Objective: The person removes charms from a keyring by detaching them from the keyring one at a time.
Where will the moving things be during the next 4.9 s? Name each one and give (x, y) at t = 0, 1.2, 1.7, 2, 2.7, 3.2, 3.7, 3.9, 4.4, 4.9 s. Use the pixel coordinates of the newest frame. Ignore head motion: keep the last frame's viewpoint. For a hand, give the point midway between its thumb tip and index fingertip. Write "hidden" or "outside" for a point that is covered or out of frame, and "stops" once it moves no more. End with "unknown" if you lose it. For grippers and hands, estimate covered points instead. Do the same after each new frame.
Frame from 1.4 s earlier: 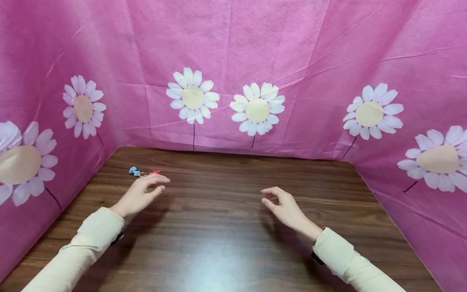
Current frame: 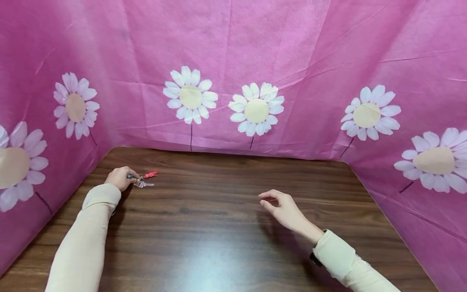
keyring with key and blue charm: (139, 181) (151, 186) (153, 184) (152, 178) (174, 172) (196, 175) (219, 182) (227, 185) (232, 189) (235, 187)
red charm: (151, 174) (156, 173) (157, 173) (157, 173) (180, 182) (197, 190) (221, 199) (228, 204) (228, 207) (238, 203)
left hand: (138, 179) (152, 184) (153, 188) (155, 178) (172, 162) (199, 169) (225, 176) (230, 179) (236, 181) (230, 178)
right hand: (264, 201) (259, 205) (259, 204) (262, 200) (265, 193) (254, 190) (244, 188) (237, 190) (228, 198) (237, 197)

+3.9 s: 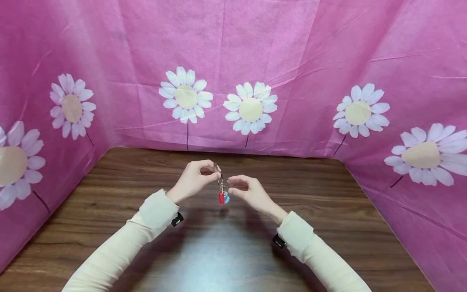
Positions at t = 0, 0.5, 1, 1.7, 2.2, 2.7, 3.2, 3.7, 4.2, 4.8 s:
keyring with key and blue charm: (221, 180) (226, 184) (229, 183) (233, 183) (235, 187) (237, 189) (236, 192) (237, 190) (235, 190) (230, 188)
red charm: (221, 198) (222, 201) (231, 198) (247, 195) (250, 196) (247, 199) (245, 204) (243, 203) (234, 199) (235, 195)
left hand: (224, 175) (230, 177) (225, 175) (228, 182) (230, 188) (241, 192) (238, 188) (238, 186) (236, 184) (234, 181)
right hand: (232, 187) (223, 194) (232, 193) (243, 187) (246, 188) (243, 189) (241, 195) (241, 194) (240, 190) (241, 189)

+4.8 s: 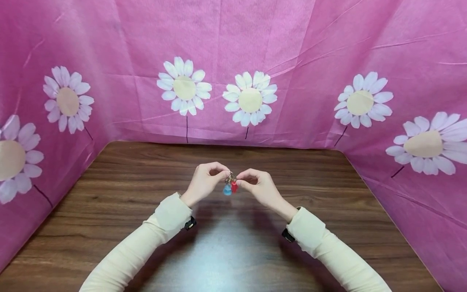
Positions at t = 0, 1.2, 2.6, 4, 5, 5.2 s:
keyring with key and blue charm: (229, 181) (232, 186) (237, 187) (235, 190) (234, 185) (235, 184)
red charm: (234, 187) (244, 189) (246, 191) (250, 193) stops
left hand: (233, 173) (237, 177) (245, 180) (242, 183) (238, 175) (239, 177)

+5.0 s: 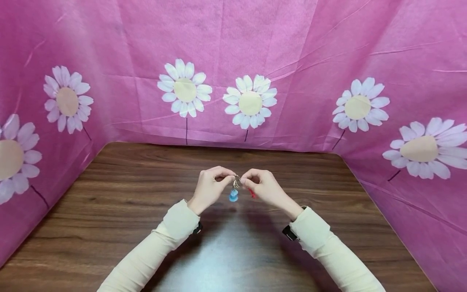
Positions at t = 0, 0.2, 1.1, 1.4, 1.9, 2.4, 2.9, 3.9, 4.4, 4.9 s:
keyring with key and blue charm: (235, 187) (236, 186) (235, 192) (236, 188) (236, 186) (238, 186) (236, 184) (238, 174) (238, 178) (238, 183)
red charm: (252, 193) (252, 194) (248, 186) (253, 182) (248, 178) hidden hidden hidden hidden hidden
left hand: (239, 177) (240, 179) (242, 183) (241, 179) (241, 176) (245, 177) (244, 175) (240, 164) (240, 168) (243, 173)
right hand: (246, 184) (247, 183) (245, 190) (247, 185) (248, 179) (248, 177) (247, 175) stops

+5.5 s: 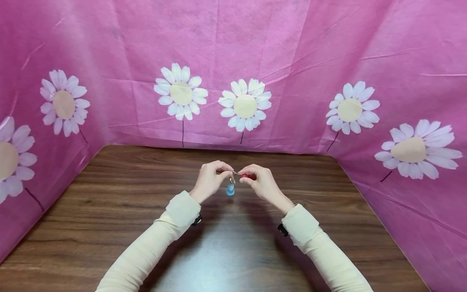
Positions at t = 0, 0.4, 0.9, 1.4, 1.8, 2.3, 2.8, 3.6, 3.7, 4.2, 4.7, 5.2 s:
keyring with key and blue charm: (231, 182) (230, 179) (232, 175) (231, 179) (236, 182) (231, 186) (230, 178) (221, 180) stops
left hand: (237, 172) (234, 169) (235, 166) (235, 170) (238, 175) (237, 174) (232, 167) (224, 170) (225, 170) (225, 172) stops

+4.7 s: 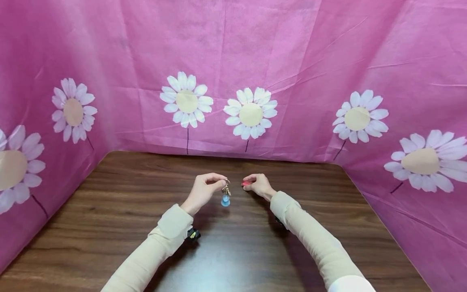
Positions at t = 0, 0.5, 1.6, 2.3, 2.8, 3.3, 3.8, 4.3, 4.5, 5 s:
right hand: (248, 186) (249, 187) (254, 174) (235, 192) (234, 192) (236, 191) (236, 193) (237, 193) (239, 191) (241, 189)

